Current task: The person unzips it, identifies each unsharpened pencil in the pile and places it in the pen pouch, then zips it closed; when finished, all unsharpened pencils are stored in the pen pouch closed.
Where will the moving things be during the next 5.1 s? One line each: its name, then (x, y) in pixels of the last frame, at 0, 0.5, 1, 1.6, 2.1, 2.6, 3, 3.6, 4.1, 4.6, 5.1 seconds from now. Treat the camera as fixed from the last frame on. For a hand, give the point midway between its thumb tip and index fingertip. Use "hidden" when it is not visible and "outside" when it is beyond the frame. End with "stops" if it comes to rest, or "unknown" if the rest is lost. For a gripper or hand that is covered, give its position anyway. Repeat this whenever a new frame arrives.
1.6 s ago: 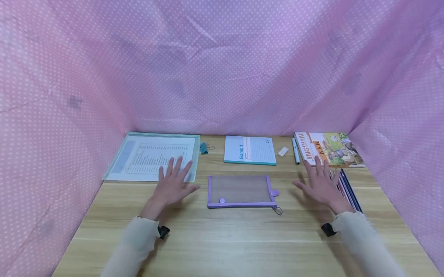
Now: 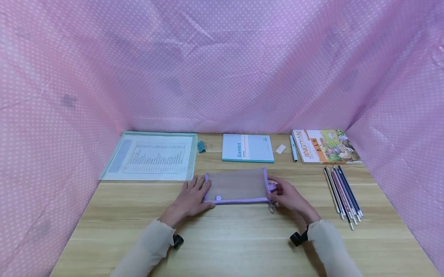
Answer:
purple mesh pen pouch: (237, 187) (236, 188) (237, 187) (237, 186) (238, 185) (238, 186) (238, 186) (239, 186) (238, 186) (229, 189) (224, 195)
left hand: (210, 193) (250, 210) (273, 221) (263, 207) (234, 205) (194, 205) (202, 202) (229, 201) (235, 201) (232, 202) (232, 202)
right hand: (267, 187) (266, 188) (267, 188) (269, 188) (269, 188) (270, 188) (269, 188) (268, 188) (267, 188) (317, 180) (355, 189)

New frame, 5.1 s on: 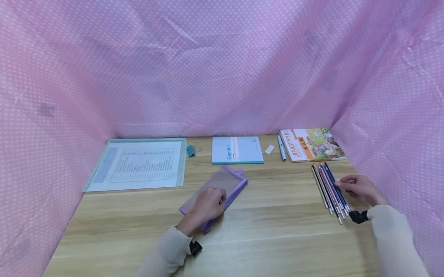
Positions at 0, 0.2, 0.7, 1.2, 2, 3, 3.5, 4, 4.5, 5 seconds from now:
dark blue pencil: (337, 185) (339, 186) (350, 185) (352, 188) (272, 206) (232, 203) (215, 199) (198, 195) stops
right hand: (341, 185) (344, 185) (350, 184) (353, 186) (269, 203) (232, 197) (231, 198) (265, 192) (344, 188) (345, 189)

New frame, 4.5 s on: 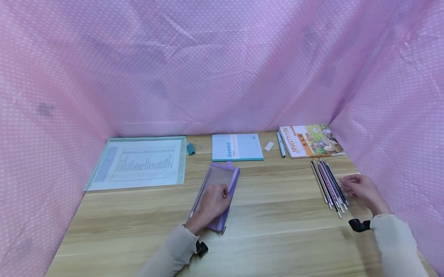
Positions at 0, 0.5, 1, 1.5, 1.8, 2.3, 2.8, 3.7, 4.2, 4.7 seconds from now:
dark gray pencil: (336, 183) (339, 184) (353, 183) stops
dark blue pencil: hidden hidden (335, 186) (335, 186) (335, 186) (342, 185) (335, 181) (243, 203) (229, 199) (216, 196)
right hand: (343, 183) (344, 184) (357, 183) (347, 179) (336, 182) (342, 183) (334, 178) (239, 198) (228, 191) (228, 191)

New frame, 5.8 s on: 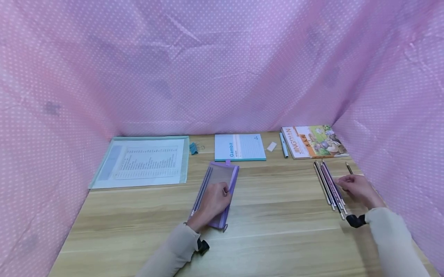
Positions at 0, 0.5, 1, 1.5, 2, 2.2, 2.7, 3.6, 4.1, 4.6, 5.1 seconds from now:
dark gray pencil: (334, 183) (337, 183) (347, 185) (354, 186) stops
natural wood pencil: hidden (334, 188) (334, 188) (334, 188) (341, 188) (343, 188) (342, 183) (249, 200) (230, 200) hidden hidden
right hand: (340, 183) (345, 184) (350, 189) (349, 184) (342, 184) (343, 186) (340, 180) (246, 197) (230, 191) (233, 192) (295, 180)

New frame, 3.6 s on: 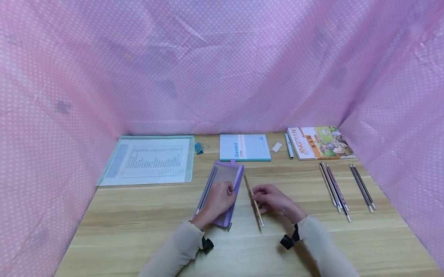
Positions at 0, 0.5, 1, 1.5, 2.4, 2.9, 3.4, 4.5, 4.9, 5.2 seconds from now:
natural wood pencil: (254, 200) (235, 200) hidden hidden hidden hidden hidden hidden hidden hidden
pink patterned pencil: (338, 187) (338, 187) (338, 187) (338, 187) (343, 187) (353, 188) (359, 189) stops
dark blue pencil: (337, 194) (337, 194) (337, 194) (337, 194) (337, 194) (337, 194) (337, 194) (341, 187) (286, 196) (258, 199)
right hand: (251, 197) (235, 191) (238, 192) (300, 181) (347, 189) (356, 192) (345, 190) (342, 185) (282, 193) (254, 198)

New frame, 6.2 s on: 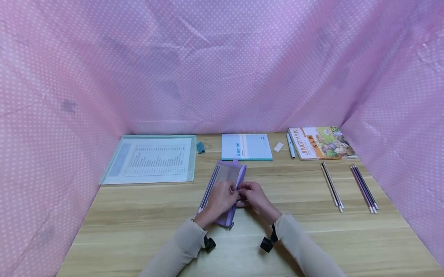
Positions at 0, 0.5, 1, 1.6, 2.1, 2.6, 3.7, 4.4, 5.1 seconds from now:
natural wood pencil: (334, 185) (334, 185) (334, 185) (338, 186) (348, 187) (357, 188) stops
dark blue pencil: (332, 188) (332, 188) (332, 188) (332, 188) (332, 188) (332, 188) (337, 183) (265, 198) (238, 200)
right hand: (236, 191) (286, 176) (338, 181) (342, 186) (351, 191) (347, 186) (336, 183) (263, 198) (238, 191)

